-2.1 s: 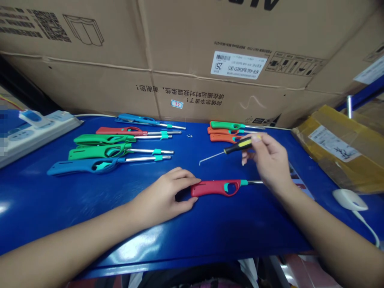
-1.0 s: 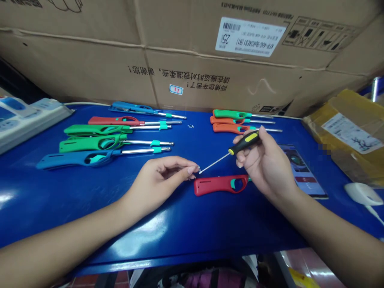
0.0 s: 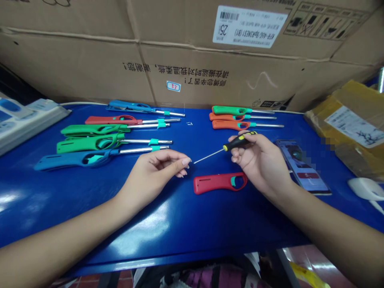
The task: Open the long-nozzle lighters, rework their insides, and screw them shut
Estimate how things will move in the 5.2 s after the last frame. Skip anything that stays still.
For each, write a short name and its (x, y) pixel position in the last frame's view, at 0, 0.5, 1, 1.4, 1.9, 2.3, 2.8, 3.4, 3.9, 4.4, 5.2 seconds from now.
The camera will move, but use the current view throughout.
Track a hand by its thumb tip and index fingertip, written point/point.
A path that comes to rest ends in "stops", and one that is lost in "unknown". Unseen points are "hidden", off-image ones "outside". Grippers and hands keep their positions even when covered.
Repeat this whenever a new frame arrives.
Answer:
black and yellow screwdriver: (233, 145) (231, 144) (230, 145) (231, 145) (230, 145) (229, 145) (231, 145) (243, 143) (231, 151) (209, 162) (211, 157)
left hand: (194, 161)/(190, 161) (192, 159)/(188, 152) (191, 158)/(185, 149) (191, 158)/(185, 150) (191, 159)/(185, 150) (190, 156)/(184, 151) (189, 156)/(183, 150) (186, 157)/(188, 150) (197, 180)/(193, 180) (199, 195)/(204, 181) (198, 194)/(207, 178)
right hand: (243, 135)/(243, 135) (245, 136)/(248, 139) (245, 137)/(247, 138) (245, 137)/(247, 139) (244, 137)/(247, 139) (241, 132)/(240, 135) (242, 131)/(238, 138) (254, 121)/(257, 130) (214, 109)/(234, 134) (194, 131)/(217, 145) (191, 155)/(190, 145)

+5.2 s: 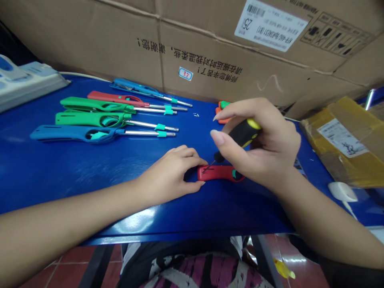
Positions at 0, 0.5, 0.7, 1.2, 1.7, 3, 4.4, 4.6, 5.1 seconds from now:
black and yellow screwdriver: (234, 140) (237, 140) (230, 139) (235, 142) (236, 150) (233, 142) (230, 156) (227, 144) (227, 141)
red long-nozzle lighter: (222, 173) (222, 171) (222, 170) (221, 171) (208, 174) (217, 170) (240, 163) (218, 170) (218, 169)
left hand: (202, 180)/(212, 167) (200, 180)/(209, 169) (201, 179)/(210, 168) (205, 179)/(211, 166) (205, 177)/(207, 172) stops
right hand: (212, 138)/(217, 125) (213, 141)/(229, 150) (221, 145)/(213, 139) (214, 148)/(213, 139) (210, 155)/(212, 147) (217, 141)/(225, 146) (208, 169)/(221, 156) (227, 148)/(217, 151) (229, 148)/(208, 145)

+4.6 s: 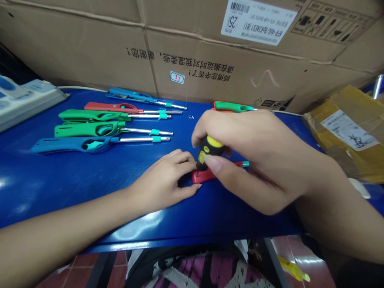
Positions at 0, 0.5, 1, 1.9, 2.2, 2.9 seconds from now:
right hand: (205, 154)/(200, 156) (208, 154)/(190, 152) (208, 153)/(178, 146) (205, 159)/(189, 161) (186, 176)/(191, 169) (206, 155)/(184, 146)

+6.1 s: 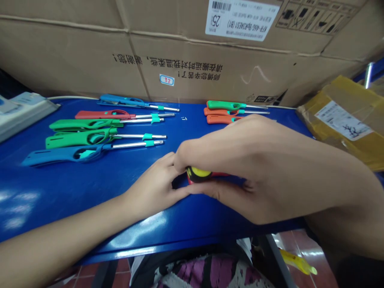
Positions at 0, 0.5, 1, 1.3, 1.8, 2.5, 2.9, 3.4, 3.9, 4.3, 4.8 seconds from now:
black and yellow screwdriver: (197, 174) (202, 156) (202, 152) (199, 157) (201, 166) (200, 165) (193, 168) (231, 131) (210, 144) (220, 128) (229, 112)
red long-nozzle lighter: (217, 174) (218, 163) (197, 178) (198, 177) (196, 178) (215, 172) (206, 169) (209, 162) (202, 149) (220, 119) (221, 112)
blue long-nozzle lighter body: (68, 155) (68, 155) (68, 155) (68, 155) (68, 155) (68, 155) (68, 155) (68, 155) (68, 155) (6, 155) hidden
metal nozzle with wires: (138, 145) (138, 145) (138, 145) (138, 145) (138, 145) (138, 145) (138, 145) (138, 145) (138, 145) (137, 145) (174, 169)
left hand: (197, 181)/(202, 169) (197, 182)/(193, 179) (197, 183)/(196, 174) (195, 183)/(198, 173) (196, 184)/(196, 177) (194, 181)/(201, 175) (195, 181)/(201, 176) (189, 173)/(194, 159) (171, 166)/(177, 149) (131, 152)/(137, 150) (173, 169)/(184, 156)
right hand: (201, 178)/(197, 183) (183, 160)/(207, 159) (181, 159)/(202, 160) (199, 162)/(185, 164) (206, 173)/(208, 179) (185, 171)/(199, 169) (160, 173)/(193, 168) (216, 141)/(214, 143) (215, 152)/(212, 150) (228, 123)/(223, 118) (227, 118)/(224, 108)

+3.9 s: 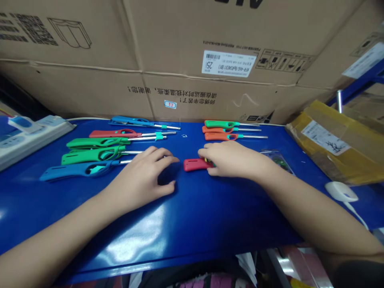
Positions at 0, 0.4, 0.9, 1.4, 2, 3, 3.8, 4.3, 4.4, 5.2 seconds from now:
black and yellow screwdriver: (208, 160) (216, 145) (224, 130) (201, 155) (222, 159) stops
red long-nozzle lighter: (201, 164) (217, 137) (218, 131) (223, 132) stops
blue long-nozzle lighter body: (81, 170) (69, 172) (116, 176) (130, 178) (179, 189) (190, 193) (198, 191) (198, 191) (198, 191) (196, 174)
blue lighter cover half: hidden hidden hidden hidden hidden (194, 175) (196, 173) (196, 173) (196, 173) (198, 197)
clear fuel tank: hidden hidden hidden hidden hidden (182, 193) (191, 189) (190, 191) (190, 192) (183, 178)
metal nozzle with wires: (126, 162) (149, 162) (180, 181) (184, 185) (219, 185) hidden hidden hidden hidden (237, 166)
teal lighter trigger: hidden hidden hidden hidden (189, 190) (208, 192) (210, 195) (216, 193) (216, 193) (211, 174)
left hand: (173, 180)/(178, 165) (139, 167)/(144, 165) (175, 182)/(185, 170) (153, 185)/(171, 182) (175, 195)/(183, 184) (186, 199)/(185, 191) (192, 191)/(192, 190) (191, 194)/(192, 190) (192, 195)/(193, 188) (187, 180)/(186, 177)
right hand: (212, 167)/(210, 165) (224, 140)/(219, 136) (223, 135)/(220, 127) (207, 159)/(198, 156) (202, 194)/(196, 172) (210, 197)/(208, 190) (210, 190)/(213, 197) (212, 185)/(216, 189) (213, 181)/(212, 182) (215, 199)/(223, 201)

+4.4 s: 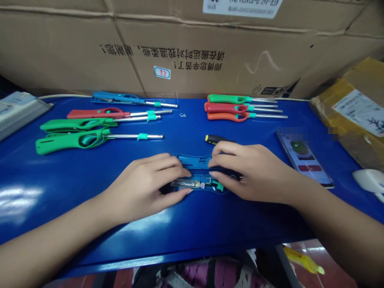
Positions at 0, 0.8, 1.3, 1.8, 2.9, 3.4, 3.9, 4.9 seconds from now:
blue long-nozzle lighter body: (197, 185) (195, 163) (195, 160) (193, 158) (196, 153) stops
blue lighter cover half: (195, 162) (197, 191) (204, 191) (204, 191) (204, 191) (203, 187) (200, 185) (195, 173)
clear fuel tank: (187, 184) (179, 166) (186, 177) (187, 161) stops
metal nozzle with wires: hidden (250, 154) hidden hidden (235, 162) (240, 160) (243, 175) (240, 169)
teal lighter trigger: (219, 186) (213, 162) (214, 162) (215, 162) (214, 171) stops
left hand: (190, 188)/(191, 179) (184, 170)/(182, 165) (188, 182)/(192, 174) (183, 163)/(188, 147) (178, 157)/(184, 148) (190, 196)/(191, 169) (188, 191)/(189, 176) (184, 179)/(183, 167)
right hand: (216, 171)/(214, 172) (218, 194)/(228, 196) (220, 162)/(215, 159) (222, 160)/(218, 160) (234, 163)/(234, 164) (238, 162)/(237, 162) (241, 177)/(242, 178) (235, 173)/(235, 174)

